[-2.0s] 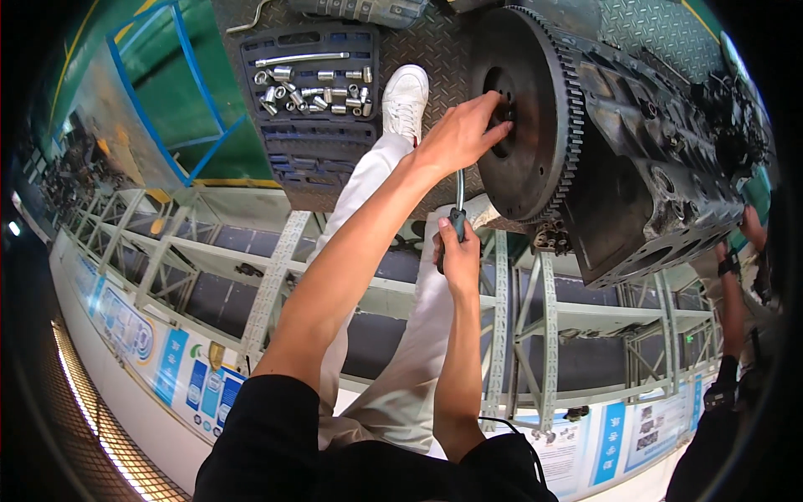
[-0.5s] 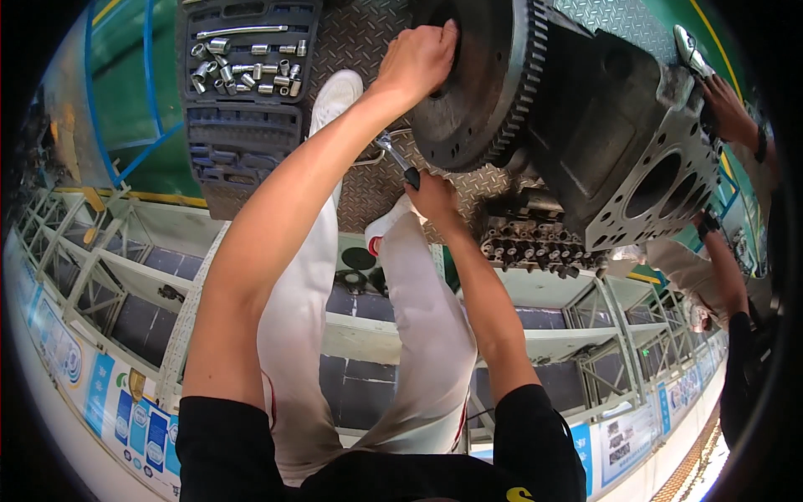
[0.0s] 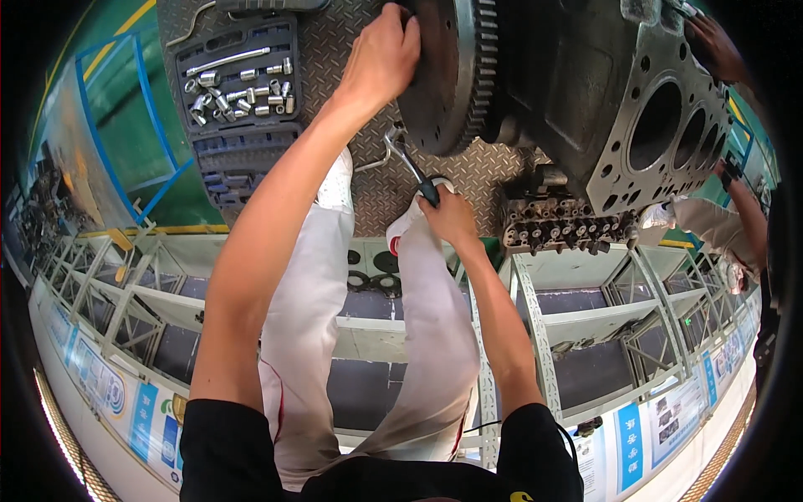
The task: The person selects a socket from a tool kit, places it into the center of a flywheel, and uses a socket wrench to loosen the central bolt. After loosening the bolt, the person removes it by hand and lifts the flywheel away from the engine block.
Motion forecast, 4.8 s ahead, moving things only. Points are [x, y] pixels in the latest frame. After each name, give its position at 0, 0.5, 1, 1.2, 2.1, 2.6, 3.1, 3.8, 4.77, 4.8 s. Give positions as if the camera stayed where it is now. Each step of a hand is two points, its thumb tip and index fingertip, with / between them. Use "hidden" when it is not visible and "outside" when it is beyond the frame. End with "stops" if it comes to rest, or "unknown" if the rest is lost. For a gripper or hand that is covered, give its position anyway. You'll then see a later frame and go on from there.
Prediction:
ratchet wrench with socket: [414, 169] [403, 145] [400, 116] [395, 117] [396, 120] [402, 123] [402, 123] [398, 123] stops
left hand: [415, 21]/[403, 21] [431, 36]/[418, 26] [427, 40]/[419, 20] [427, 32]/[420, 14] [429, 26]/[425, 9] [437, 27]/[418, 24] [442, 26]/[421, 21] [444, 24]/[422, 16] [434, 25]/[414, 22] [430, 26]/[412, 24]
right hand: [421, 200]/[435, 199] [404, 162]/[420, 157] [404, 135]/[417, 129] [403, 139]/[416, 132] [402, 144]/[416, 139] stops

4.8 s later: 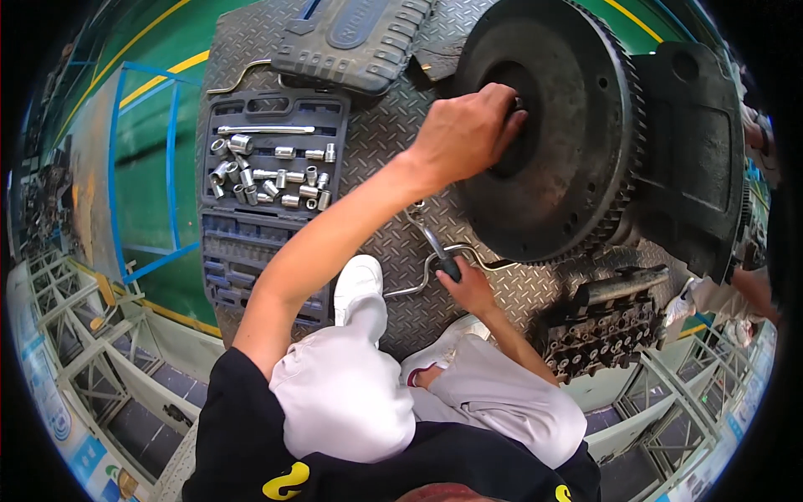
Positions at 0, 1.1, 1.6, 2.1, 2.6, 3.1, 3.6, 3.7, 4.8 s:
ratchet wrench with socket: [434, 245] [431, 241] [431, 241] [423, 242] [416, 227] stops
left hand: [530, 107]/[506, 106] [518, 110]/[507, 96] [514, 112]/[520, 94] [500, 95]/[495, 91] [481, 83]/[477, 75] [464, 82]/[468, 70] [445, 83]/[455, 71] [445, 86]/[455, 70] [460, 82]/[465, 68]
right hand: [440, 274]/[453, 269] [438, 275]/[451, 269] [439, 274]/[451, 268] [430, 273]/[442, 263] [423, 265]/[434, 247] stops

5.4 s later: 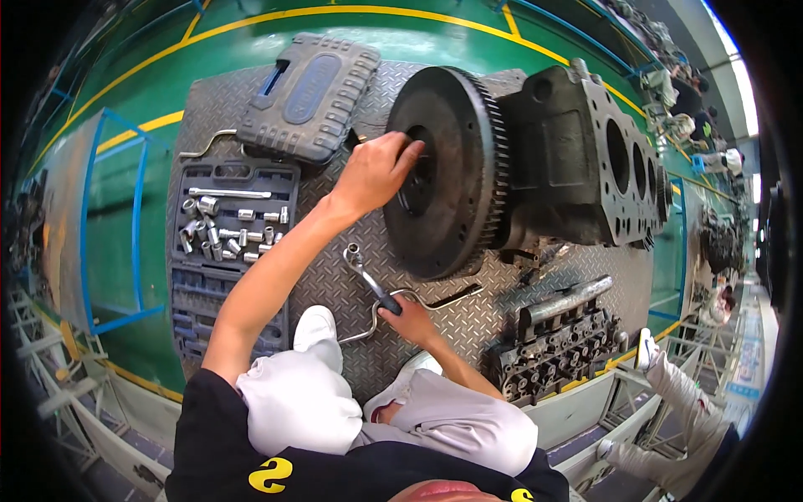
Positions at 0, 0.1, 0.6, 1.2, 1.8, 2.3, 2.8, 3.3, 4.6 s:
small dark bolt: [419, 143] [424, 153] [426, 153] [422, 160] [421, 153] [343, 199] [345, 211] [346, 224] [346, 224]
left hand: [417, 157]/[408, 150] [421, 166]/[420, 149] [424, 160]/[421, 148] [420, 162]/[420, 152] [418, 156]/[411, 150] [346, 204]/[337, 203] [336, 220]/[325, 210] [388, 162]/[394, 172] [390, 153]/[413, 179]
right hand: [381, 310]/[391, 306] [382, 311]/[392, 306] [384, 311]/[394, 305] [393, 308]/[411, 301] [404, 306]/[420, 293] [422, 295]/[459, 268] [494, 250]/[542, 206] [490, 187]/[539, 126] [487, 186]/[539, 145]

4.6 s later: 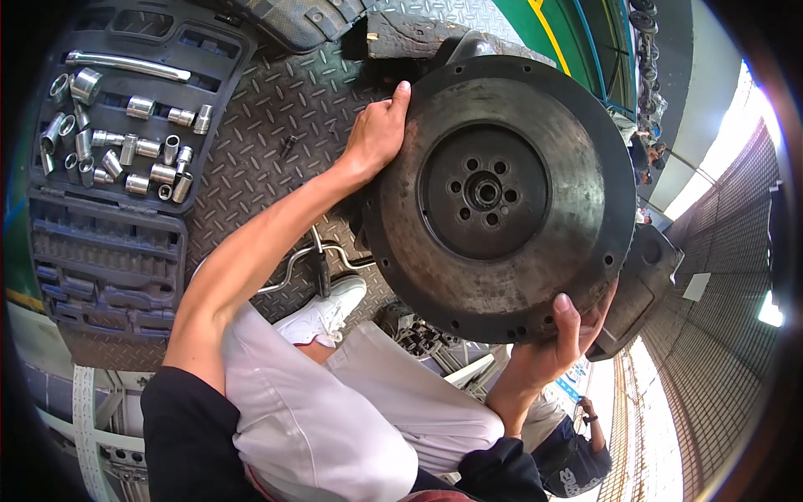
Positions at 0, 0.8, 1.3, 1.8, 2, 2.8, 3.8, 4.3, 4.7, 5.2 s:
dark toothed flywheel: [497, 198] [482, 197] [328, 204] [299, 217] [311, 233] [351, 261] [378, 346] [410, 327] [386, 324] [384, 338]
left hand: [405, 83]/[401, 120] [367, 88]/[372, 120] [175, 148]/[205, 131] [143, 156]/[180, 130] [161, 156]/[200, 135] [192, 139]/[229, 114] [261, 214]/[290, 189] [365, 225]/[380, 205] [356, 212]/[364, 203] [345, 224]/[349, 232]
right hand: [567, 301]/[604, 258] [558, 303]/[600, 242] [435, 373]/[506, 295] [404, 371]/[459, 281] [398, 375]/[453, 291] [417, 370]/[450, 308] [403, 384]/[429, 361] [401, 380]/[409, 350] [386, 380]/[394, 354] [411, 394]/[399, 366]

